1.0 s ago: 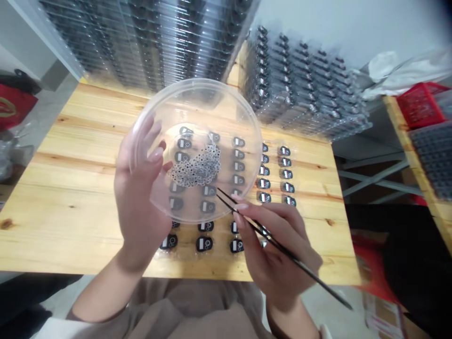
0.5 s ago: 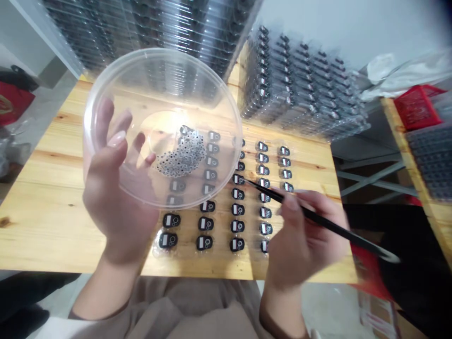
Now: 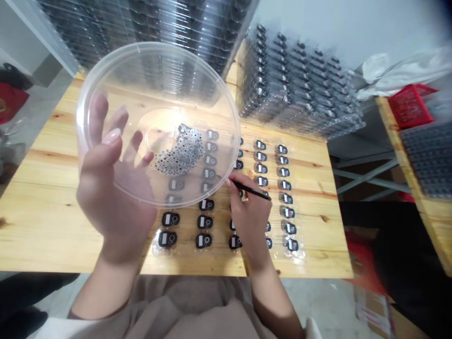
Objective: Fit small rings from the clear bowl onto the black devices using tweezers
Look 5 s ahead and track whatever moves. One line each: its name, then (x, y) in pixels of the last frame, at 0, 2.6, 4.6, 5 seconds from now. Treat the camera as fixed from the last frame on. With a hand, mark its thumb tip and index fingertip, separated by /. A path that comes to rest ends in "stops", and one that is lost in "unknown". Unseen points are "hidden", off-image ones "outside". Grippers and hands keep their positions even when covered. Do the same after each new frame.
clear plastic bowl of small rings: (158, 125) (111, 112) hidden (183, 144)
long black tweezers: (249, 189) (288, 188) (248, 212) (240, 202)
left hand: (117, 141)/(105, 100) (78, 132)/(44, 92) unknown
right hand: (229, 180)/(224, 177) (261, 180)/(260, 179) (218, 198)/(211, 197) (214, 189)/(207, 189)

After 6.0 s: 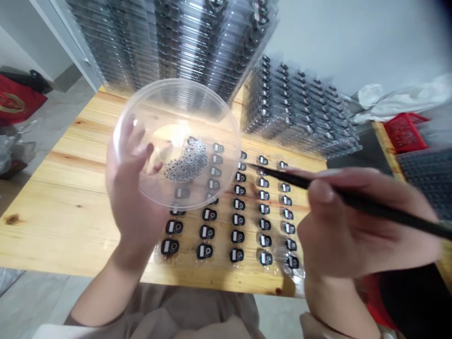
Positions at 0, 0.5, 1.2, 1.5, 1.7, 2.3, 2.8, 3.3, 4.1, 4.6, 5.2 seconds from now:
clear plastic bowl of small rings: (177, 145) (152, 136) (157, 138) (169, 142) (181, 149) (193, 155) (197, 157) (197, 157) (198, 158) (154, 135) (151, 136)
long black tweezers: (350, 199) (252, 159) (247, 157) (323, 155) (312, 208) (235, 195) (246, 193) (235, 200) (235, 199) (357, 142) (254, 146)
left hand: (149, 149)/(130, 120) (125, 146)/(99, 114) (126, 144)/(104, 112) (134, 144)/(118, 118) (152, 146)/(135, 122) (159, 149)/(145, 127) (164, 152)/(152, 128) (163, 153)/(151, 128) (168, 153)/(155, 129) (124, 143)/(103, 113) (124, 144)/(97, 114)
right hand: (301, 180)/(304, 171) (241, 158)/(238, 157) (235, 157)/(232, 156) (295, 145)/(296, 143) (260, 187)/(266, 183) (212, 186)/(206, 185) (220, 185)/(214, 182) (214, 190)/(206, 188) (212, 189)/(206, 188) (324, 131)/(328, 132) (241, 144)/(239, 145)

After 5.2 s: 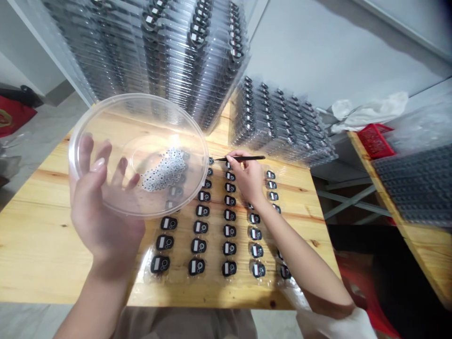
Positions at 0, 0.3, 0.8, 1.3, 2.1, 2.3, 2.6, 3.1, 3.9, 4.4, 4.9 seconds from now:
clear plastic bowl of small rings: (139, 155) (140, 155) (144, 157) (156, 160) (184, 170) (184, 175) (182, 177) (185, 178) (178, 175) (162, 162) (149, 154)
long black tweezers: (240, 158) (236, 158) (234, 159) (283, 157) (335, 190) (317, 219) (261, 229) (240, 234) (238, 230) (258, 260) (202, 311)
left hand: (112, 166)/(87, 138) (114, 166)/(90, 140) (117, 166)/(95, 139) (120, 165)/(104, 140) (151, 177)/(129, 154) (152, 184)/(129, 156) (150, 187)/(128, 158) (157, 186)/(135, 158) (148, 181)/(127, 155) (130, 171)/(106, 146) (119, 168)/(103, 149)
right hand: (229, 157)/(227, 158) (226, 157)/(223, 158) (224, 158)/(222, 158) (260, 150)/(262, 147) (346, 193)/(367, 199) (277, 206)/(292, 205) (233, 212)/(226, 209) (218, 215)/(211, 216) (215, 210)/(206, 212) (275, 279)/(251, 287) (195, 301)/(181, 297)

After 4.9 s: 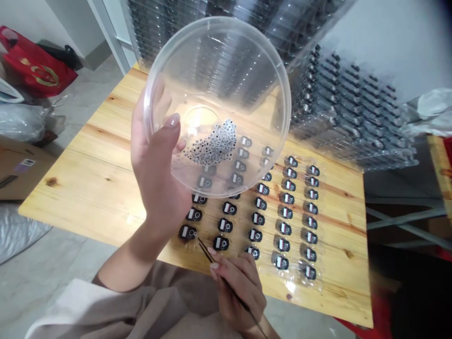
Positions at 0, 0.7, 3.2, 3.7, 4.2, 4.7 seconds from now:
clear plastic bowl of small rings: (217, 108) (219, 111) (228, 118) (231, 120) (233, 122) (235, 124)
long black tweezers: (227, 282) (222, 281) (248, 294) (228, 277) (226, 272) (225, 272)
left hand: (179, 121)/(170, 91) (180, 123)/(183, 83) (192, 120)/(183, 84) (195, 125)/(187, 88) (199, 126)/(196, 94) (205, 125)/(200, 96)
right hand: (219, 271)/(208, 265) (213, 266)/(205, 262) (235, 275)/(222, 269) (214, 248)/(205, 243) stops

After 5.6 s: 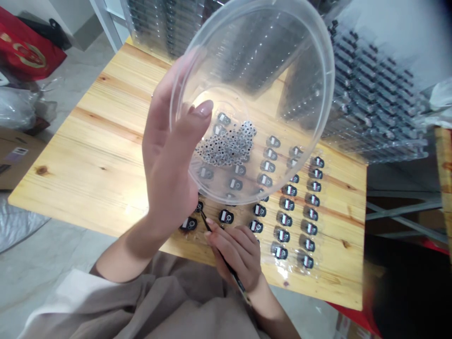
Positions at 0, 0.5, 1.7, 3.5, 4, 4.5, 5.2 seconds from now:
clear plastic bowl of small rings: (251, 101) (250, 102) (249, 105) (276, 128) (281, 141) (286, 141) (239, 91)
long black tweezers: (226, 262) (229, 257) (229, 251) (315, 255) (290, 233) (301, 241) (244, 245)
left hand: (211, 113)/(208, 61) (211, 111)/(211, 61) (215, 105)/(217, 68) (248, 127)/(239, 75) (252, 136)/(236, 87) (255, 141)/(269, 85) (200, 108)/(193, 49)
right hand: (216, 240)/(206, 235) (216, 239)/(208, 235) (215, 236)/(209, 231) (266, 224)/(294, 206) (256, 202)/(256, 194) (255, 208)/(264, 192) (227, 230)/(221, 222)

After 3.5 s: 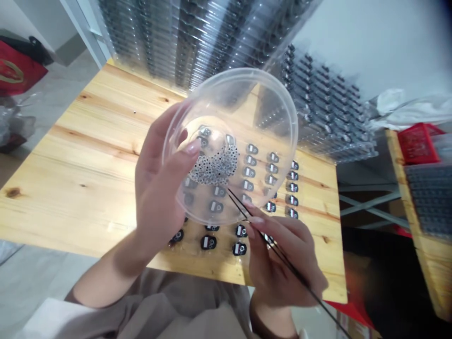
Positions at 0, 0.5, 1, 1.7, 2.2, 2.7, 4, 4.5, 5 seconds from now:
clear plastic bowl of small rings: (230, 147) (237, 156) (238, 157) (197, 118) (199, 119) (202, 122) (205, 125) (219, 141) (228, 148)
long black tweezers: (279, 252) (260, 235) (269, 241) (226, 251) (215, 239) (209, 239) (226, 254) (248, 246) (275, 235)
left hand: (207, 147)/(196, 106) (214, 152)/(197, 113) (217, 157)/(217, 115) (167, 132)/(154, 88) (176, 141)/(159, 94) (179, 136)/(163, 98) (180, 136)/(167, 98) (204, 139)/(185, 102) (206, 147)/(197, 110)
right hand: (243, 228)/(257, 210) (232, 208)/(229, 201) (232, 214)/(235, 199) (212, 237)/(203, 231) (204, 230)/(196, 218) (202, 228)/(188, 219) (210, 239)/(201, 229) unknown

